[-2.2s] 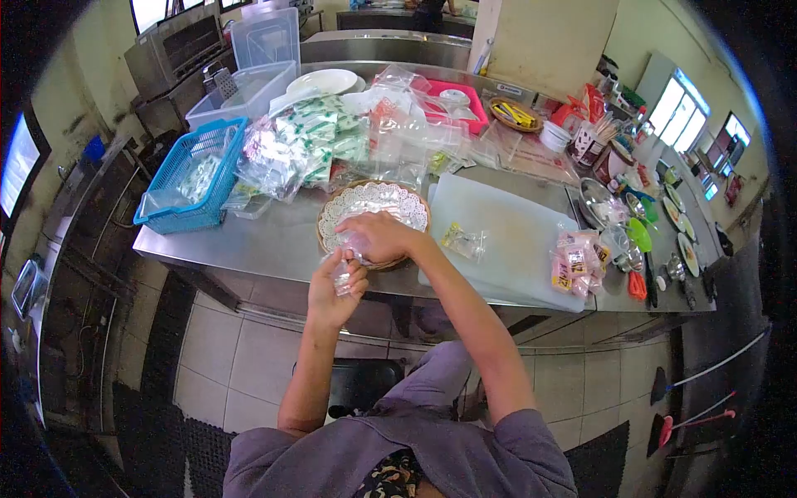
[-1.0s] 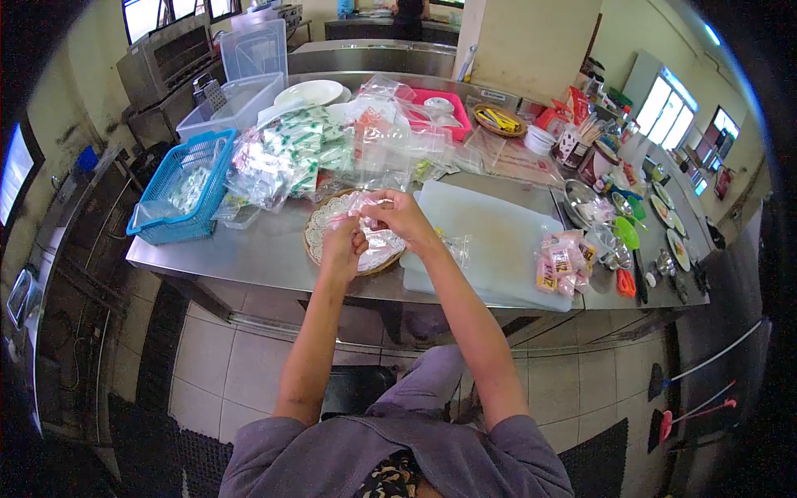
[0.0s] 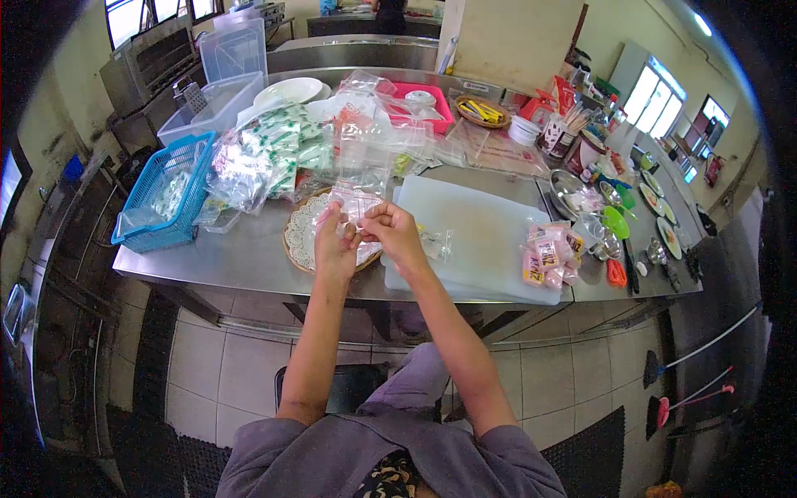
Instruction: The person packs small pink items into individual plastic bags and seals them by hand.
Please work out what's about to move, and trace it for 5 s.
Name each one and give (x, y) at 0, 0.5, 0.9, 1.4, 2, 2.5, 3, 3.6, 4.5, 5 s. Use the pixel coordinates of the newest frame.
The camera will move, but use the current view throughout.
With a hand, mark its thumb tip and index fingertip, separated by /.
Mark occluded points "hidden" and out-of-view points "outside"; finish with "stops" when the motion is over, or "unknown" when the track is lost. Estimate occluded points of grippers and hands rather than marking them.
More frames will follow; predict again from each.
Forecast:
stack of small clear zip bags with pink strips: (341, 214) (343, 222) (337, 223) (341, 224) (337, 238) (292, 239) (294, 240) (332, 237) (290, 234) (294, 238)
left hand: (332, 204)/(340, 204) (344, 210)/(348, 213) (342, 207)/(347, 209) (347, 209)/(361, 207) (327, 217)/(343, 213) (292, 219)/(297, 219) (298, 223)/(301, 222) (308, 209)/(345, 213) (293, 221)/(301, 215) (299, 225)/(305, 219)
right hand: (362, 221)/(367, 216) (364, 209)/(372, 211) (384, 195)/(381, 205) (373, 200)/(385, 189) (344, 229)/(346, 206) (358, 224)/(368, 216) (348, 241)/(357, 231) (331, 218)/(335, 210) (337, 246)/(352, 233) (332, 255)/(336, 230)

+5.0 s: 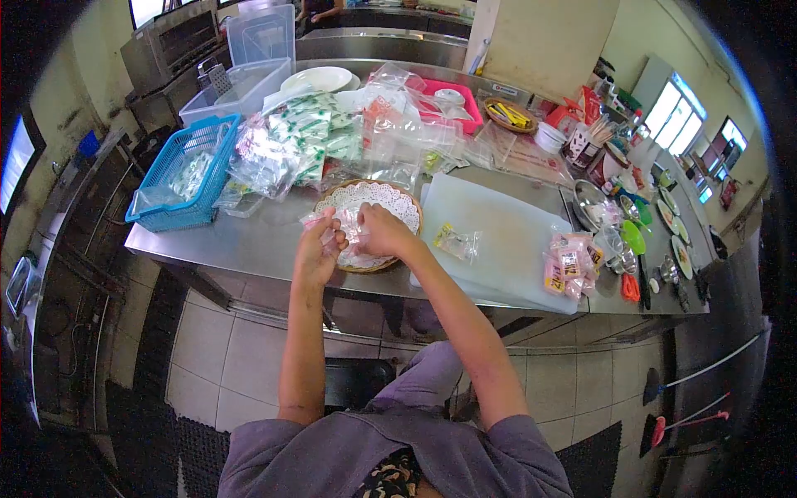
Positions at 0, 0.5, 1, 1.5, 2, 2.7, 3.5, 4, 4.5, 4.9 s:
stack of small clear zip bags with pink strips: (321, 228) (320, 228) (341, 228) (333, 230) (346, 234) (344, 233) (369, 236) (370, 243) (383, 243) (380, 238)
left hand: (328, 215)/(333, 209) (326, 215)/(334, 210) (314, 198)/(352, 207) (332, 210)/(340, 208) (347, 211)/(354, 210) (337, 207)/(352, 212) (344, 200)/(377, 211) (366, 216)/(382, 217) (383, 226)/(400, 223) (382, 222)/(397, 218)
right hand: (357, 248)/(362, 223) (366, 224)/(368, 223) (360, 205)/(357, 198) (383, 255)/(393, 239) (381, 255)/(380, 232) (382, 228)/(379, 207) (374, 211)/(377, 209) (377, 242)/(367, 199) (385, 263)/(362, 220) (381, 258)/(363, 218)

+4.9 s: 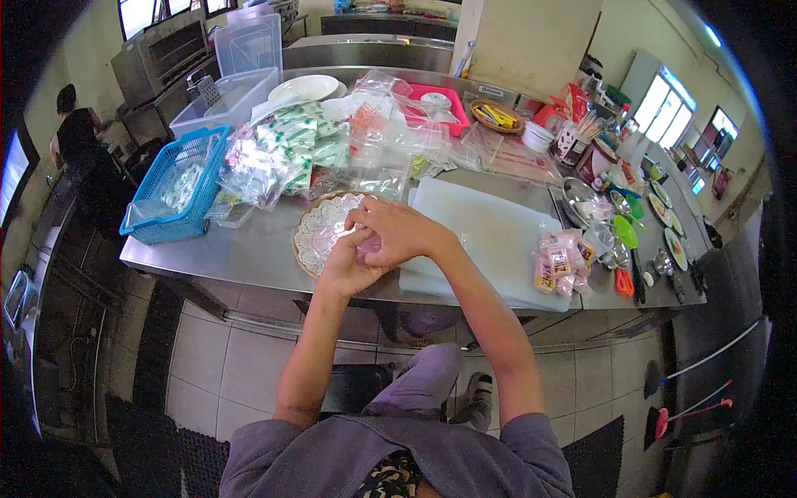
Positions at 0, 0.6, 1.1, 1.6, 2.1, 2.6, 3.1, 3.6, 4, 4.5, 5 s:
stack of small clear zip bags with pink strips: (367, 244) (366, 246) (368, 247) (370, 248) (373, 238) (378, 243) (392, 228) (431, 245) (459, 239) (480, 236) (484, 248)
left hand: (369, 229)/(384, 223) (365, 223)/(383, 222) (366, 228)/(384, 226) (376, 233)/(383, 226) (377, 231)/(390, 229) (380, 230)/(393, 230) (401, 235)/(404, 241) (441, 261)/(438, 264) (460, 245)/(453, 243) (466, 264)/(463, 222) (464, 270)/(465, 235)
right hand: (369, 264)/(350, 225) (371, 264)/(349, 216) (371, 261)/(346, 215) (375, 262)/(351, 218) (376, 252)/(356, 214) (379, 253)/(360, 226) (396, 243)/(384, 209) (441, 247)/(436, 238) (471, 241)/(473, 231) (484, 231)/(487, 230) (490, 245)/(494, 243)

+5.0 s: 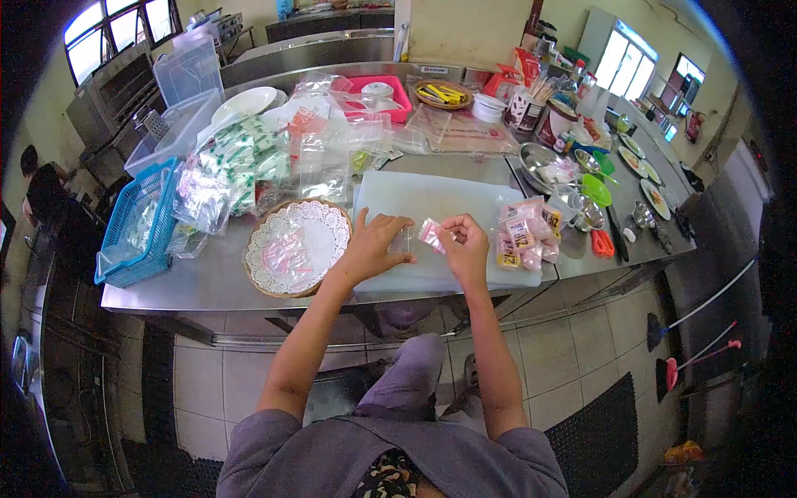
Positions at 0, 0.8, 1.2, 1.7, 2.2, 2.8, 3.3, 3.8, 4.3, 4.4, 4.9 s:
stack of small clear zip bags with pink strips: (433, 234) (417, 244) (415, 243) (413, 241) (410, 243) (405, 233) (399, 235) (399, 234) (395, 240) (392, 241) (389, 247)
left hand: (414, 261)/(410, 225) (412, 258)/(409, 226) (412, 261)/(411, 225) (412, 258)/(409, 225) (411, 258)/(412, 226) (410, 250)/(403, 220) (408, 251)/(402, 218) (405, 246)/(400, 218) (404, 246)/(396, 215) (393, 245)/(382, 210) (311, 255)/(286, 233)
right hand: (439, 230)/(444, 227) (416, 238)/(420, 226) (414, 236)/(419, 221) (415, 235)/(417, 217) (410, 234)/(416, 217) (411, 231)/(420, 215) (411, 228)/(417, 210) (404, 223)/(411, 208) (398, 232)/(409, 212) (405, 229)/(414, 211) (404, 233)/(414, 216)

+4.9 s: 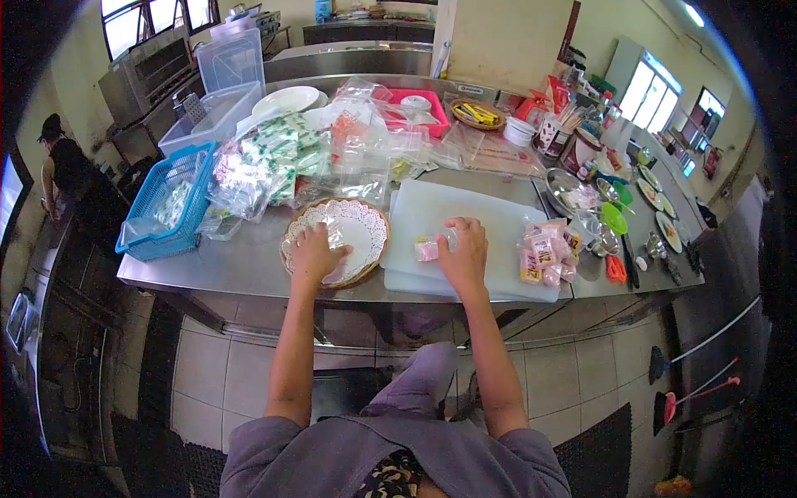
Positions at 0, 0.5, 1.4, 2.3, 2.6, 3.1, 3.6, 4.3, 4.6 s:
small clear zip bags with pink strips: (334, 239) (347, 231) (355, 232) (399, 225) (399, 224) (400, 218) (405, 212) (403, 220) (411, 215)
left hand: (346, 251)/(323, 228) (351, 227)/(346, 218) (357, 236)/(359, 232) (388, 222)/(391, 219) (384, 221)/(386, 217) (385, 219)/(391, 212) (389, 221)/(390, 213) (392, 221)/(390, 217) (360, 248)/(356, 227)
right hand: (440, 239)/(450, 224) (431, 238)/(440, 224) (419, 241)/(425, 230) (397, 225)/(406, 226) (412, 219)/(414, 220) (401, 225)/(404, 221) (402, 223)/(408, 215) (407, 215)/(404, 212) (413, 217)/(410, 218)

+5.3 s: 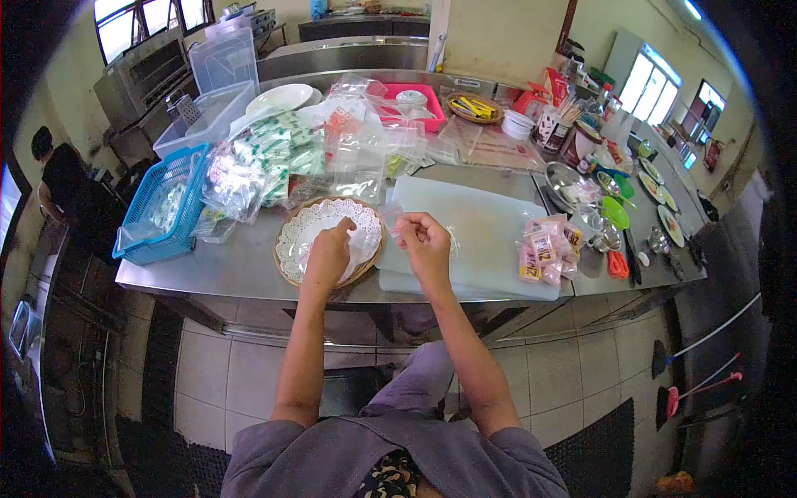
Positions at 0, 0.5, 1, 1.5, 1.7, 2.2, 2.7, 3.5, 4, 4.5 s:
small clear zip bags with pink strips: (398, 224) (392, 229) (381, 230) (381, 223) (380, 219) (403, 223) (394, 228) (392, 225) (388, 231) (377, 233)
left hand: (344, 240)/(349, 230) (345, 206)/(341, 199) (361, 207)/(354, 198) (365, 214)/(359, 206) (369, 219)/(364, 206) (297, 261)/(304, 232) (331, 266)/(332, 244) (343, 223)/(346, 235) (356, 234)/(347, 236) (367, 227)/(371, 253)
right hand: (401, 220)/(399, 221) (392, 221)/(391, 223) (389, 214)/(388, 219) (389, 221)/(380, 228) (379, 223)/(373, 228) (400, 224)/(398, 218) (390, 228)/(389, 221) (383, 227)/(388, 223) (388, 231)/(388, 231) (382, 227)/(380, 231)

